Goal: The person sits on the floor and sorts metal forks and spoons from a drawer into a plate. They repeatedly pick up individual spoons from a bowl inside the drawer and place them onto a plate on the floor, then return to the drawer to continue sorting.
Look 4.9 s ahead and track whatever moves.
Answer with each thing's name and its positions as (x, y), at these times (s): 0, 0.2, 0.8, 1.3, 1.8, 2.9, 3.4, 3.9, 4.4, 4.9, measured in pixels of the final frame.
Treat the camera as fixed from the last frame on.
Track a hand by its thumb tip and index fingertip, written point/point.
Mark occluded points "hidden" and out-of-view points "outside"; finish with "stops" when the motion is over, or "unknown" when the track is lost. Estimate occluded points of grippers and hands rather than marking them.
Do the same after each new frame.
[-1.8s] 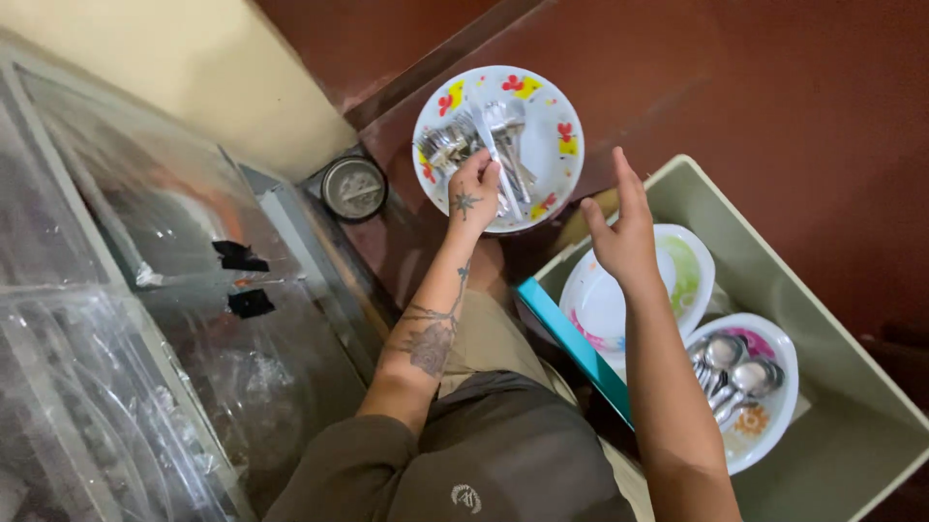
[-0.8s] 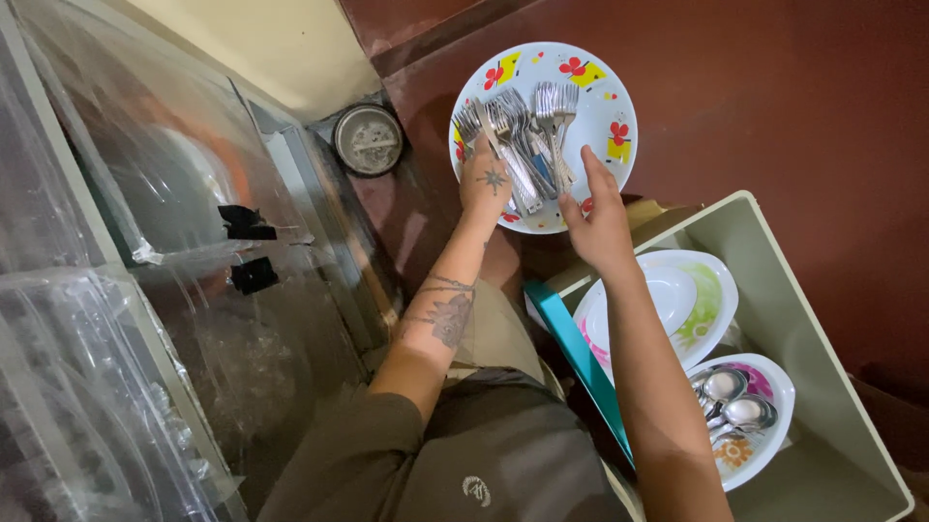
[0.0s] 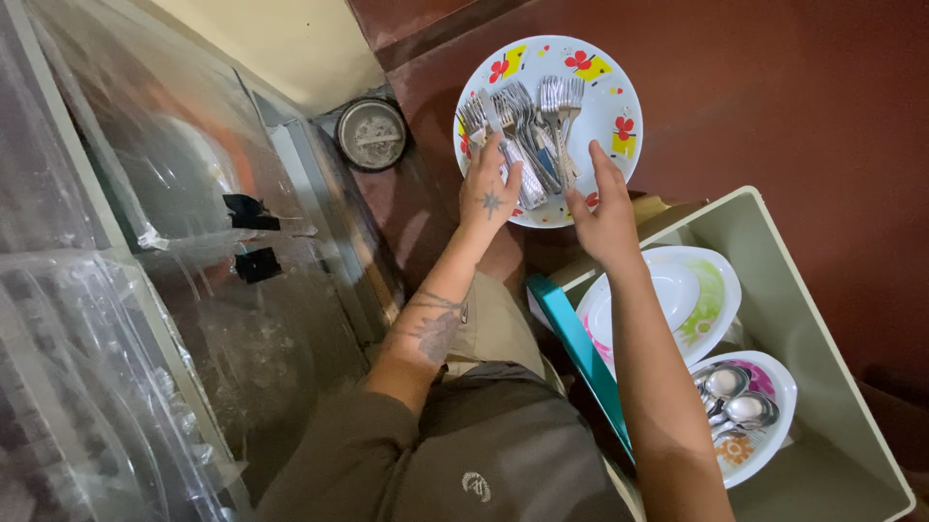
metal table knife: (504, 144) (504, 144) (504, 144) (504, 144) (504, 144) (502, 131) (503, 129) stops
left hand: (519, 161)/(497, 132) (531, 174)/(504, 133) (625, 265)/(616, 197) (648, 283)/(647, 218) (541, 174)/(509, 140) (521, 141)/(486, 140) (524, 131)/(487, 136) (520, 130)/(495, 131) (521, 131)/(501, 131) (506, 140)/(492, 133)
right hand: (571, 192)/(595, 140) (566, 193)/(588, 141) (645, 253)/(700, 211) (671, 284)/(733, 250) (595, 193)/(630, 136) (552, 140)/(568, 125) (548, 145)/(563, 130) (537, 152)/(543, 139) (526, 156)/(529, 134) (533, 146)/(534, 135)

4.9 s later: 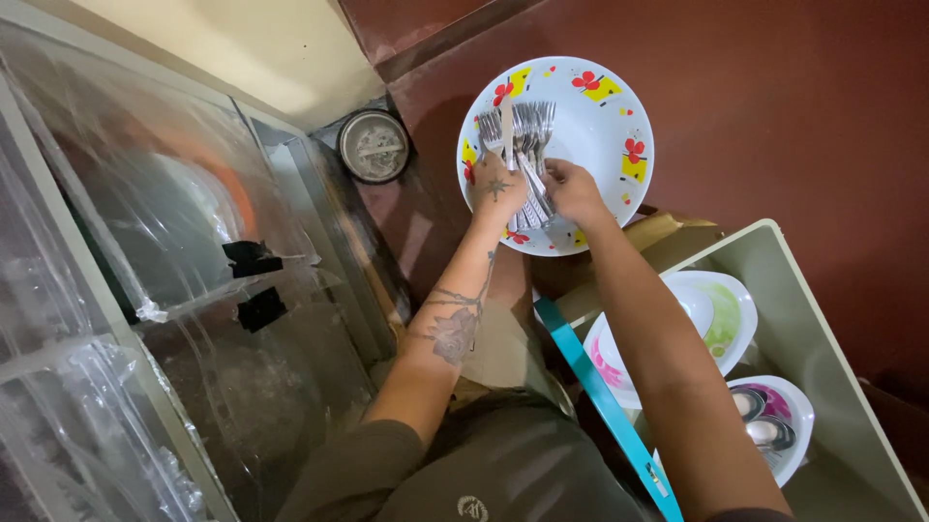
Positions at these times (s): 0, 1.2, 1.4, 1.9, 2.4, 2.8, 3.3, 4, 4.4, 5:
left hand: (511, 172)/(496, 162) (501, 169)/(493, 171) (493, 171)/(488, 173) (517, 180)/(516, 180) (502, 169)/(503, 174) (511, 169)/(489, 168) (513, 168)/(492, 156) (513, 166)/(492, 149) (514, 164)/(500, 143) (513, 161)/(489, 144)
right hand: (539, 175)/(540, 161) (541, 165)/(536, 155) (535, 169)/(544, 163) (552, 152)/(549, 162) (530, 165)/(531, 165) (530, 168)/(566, 142) (552, 156)/(548, 148) (547, 158)/(553, 152) (529, 166)/(529, 155) (531, 165)/(529, 149)

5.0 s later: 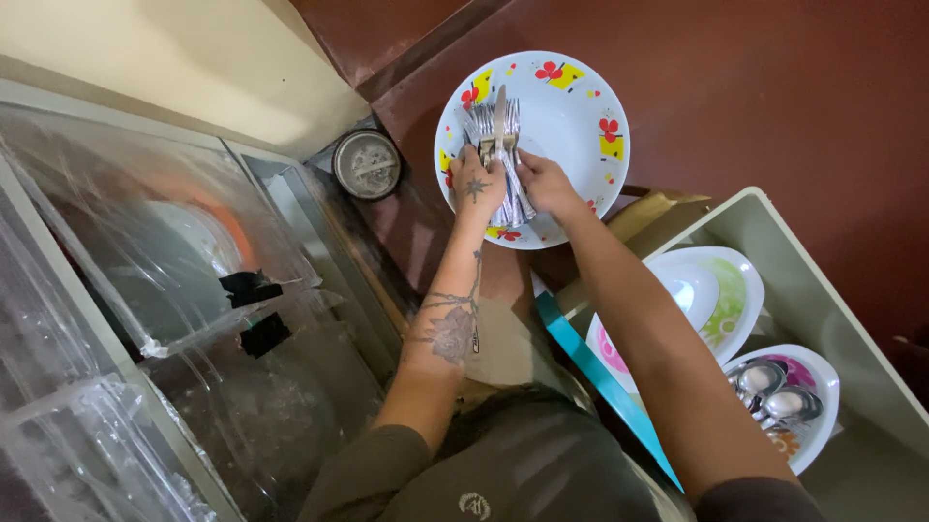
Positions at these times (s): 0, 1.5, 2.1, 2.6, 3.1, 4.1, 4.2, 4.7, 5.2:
left hand: (495, 163)/(470, 149) (516, 144)/(511, 154) (487, 174)/(487, 174) (481, 169)/(477, 165) (483, 173)/(477, 167) (485, 174)/(480, 171) (484, 175)/(481, 173) (495, 174)/(483, 152) (523, 199)/(498, 156)
right hand: (513, 164)/(510, 149) (517, 159)/(511, 150) (513, 161)/(512, 132) (513, 160)/(507, 140) (528, 148)/(526, 138) (509, 144)/(509, 143) (503, 152)/(507, 148) (512, 172)/(514, 166) (543, 195)/(554, 148)

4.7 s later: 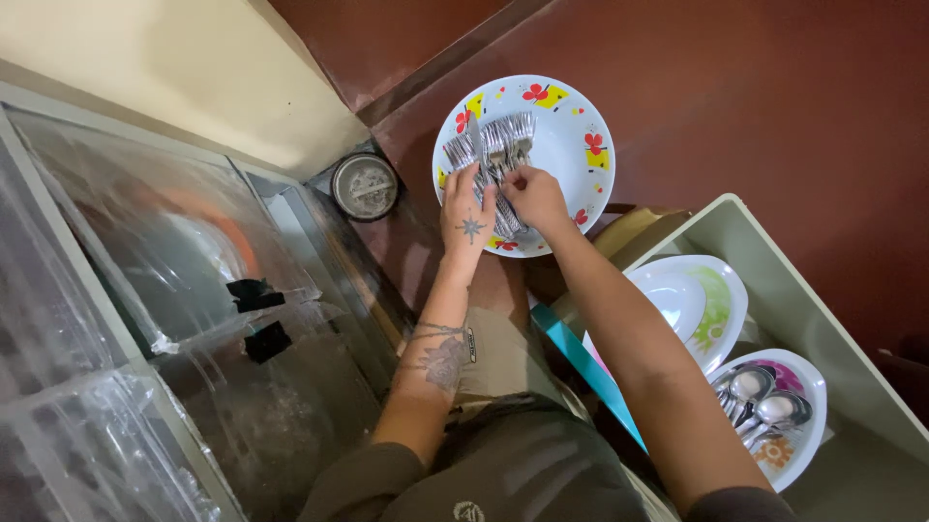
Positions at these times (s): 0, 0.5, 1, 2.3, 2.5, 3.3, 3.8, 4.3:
left hand: (489, 186)/(478, 165) (516, 207)/(492, 168) (632, 273)/(619, 212) (815, 436)/(835, 404) (801, 430)/(814, 403) (804, 426)/(814, 403) (791, 422)/(797, 400) (772, 411)/(780, 396)
right hand: (504, 186)/(506, 181) (535, 206)/(543, 162) (644, 270)/(695, 217) (846, 506)/(909, 505) (822, 474)/(860, 464) (769, 443)/(768, 427) (728, 421)/(730, 424) (757, 431)/(754, 435)

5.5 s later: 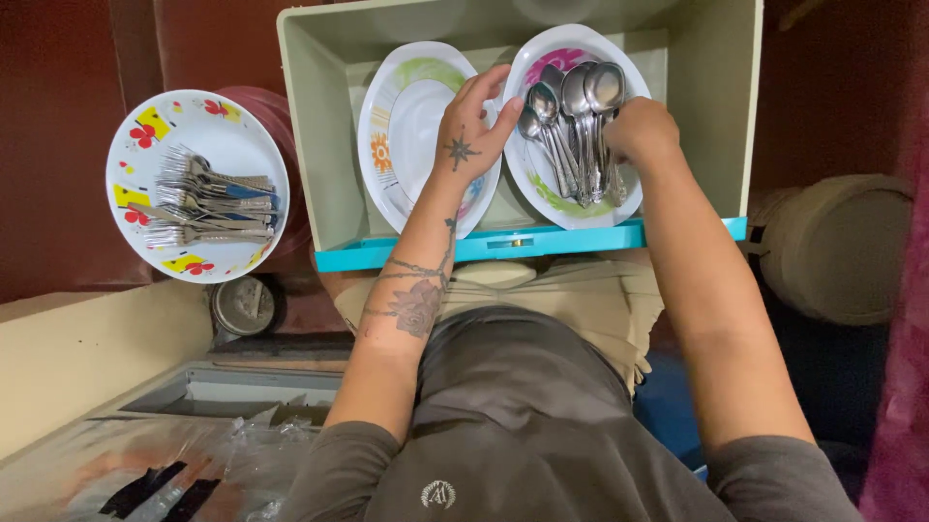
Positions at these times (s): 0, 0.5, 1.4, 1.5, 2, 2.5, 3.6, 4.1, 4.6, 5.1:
metal spoon with patterned handle: hidden hidden (570, 104) (575, 84) (543, 64) (323, 116) (247, 157) (231, 159) stops
left hand: (517, 102)/(510, 68) (516, 99)/(508, 70) (508, 103)/(501, 68) (495, 104)/(484, 68) (379, 144)/(354, 112) (240, 213)/(200, 200) (199, 245)/(169, 242) (194, 243)/(168, 238) (197, 206)/(154, 196) (282, 151)/(230, 117)
right hand: (626, 141)/(617, 151) (573, 129)/(564, 135) (567, 121)/(575, 127) (572, 99)/(580, 105) (543, 84)/(546, 67) (338, 130)/(330, 112) (256, 153)/(258, 152) (239, 142)/(239, 138) (228, 128)/(202, 98) (368, 96)/(332, 31)

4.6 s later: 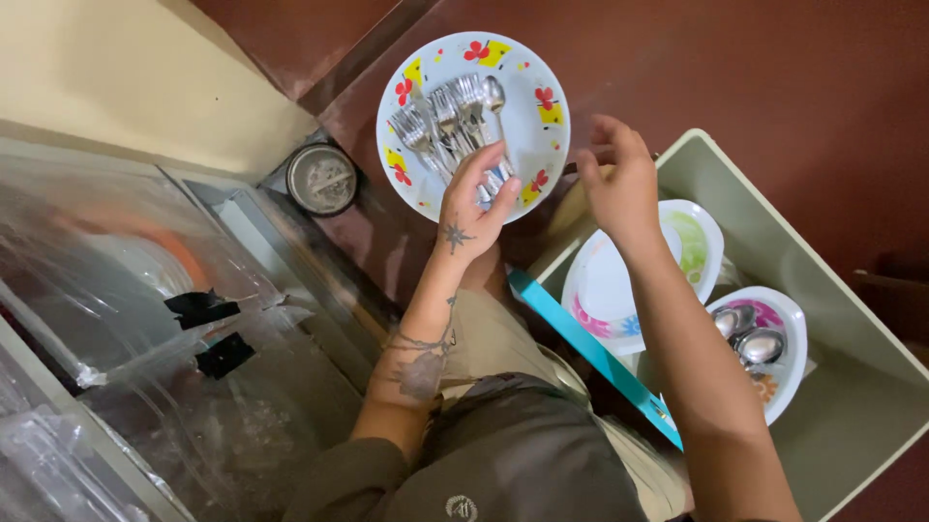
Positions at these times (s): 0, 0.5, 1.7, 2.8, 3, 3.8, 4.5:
metal spoon with slim handle: hidden hidden hidden (732, 352) (753, 355) (798, 315) (650, 165)
left hand: (517, 183)/(501, 145) (657, 250)/(660, 201) (765, 347)/(789, 319) (764, 341)/(784, 314) (762, 342)/(782, 310) (740, 303)/(759, 263) (530, 191)/(513, 148)
right hand: (587, 155)/(597, 122) (721, 265)/(769, 225) (781, 380)/(809, 359) (727, 362)/(727, 366) (743, 357)/(744, 354) (789, 320)/(799, 314) (647, 178)/(653, 168)

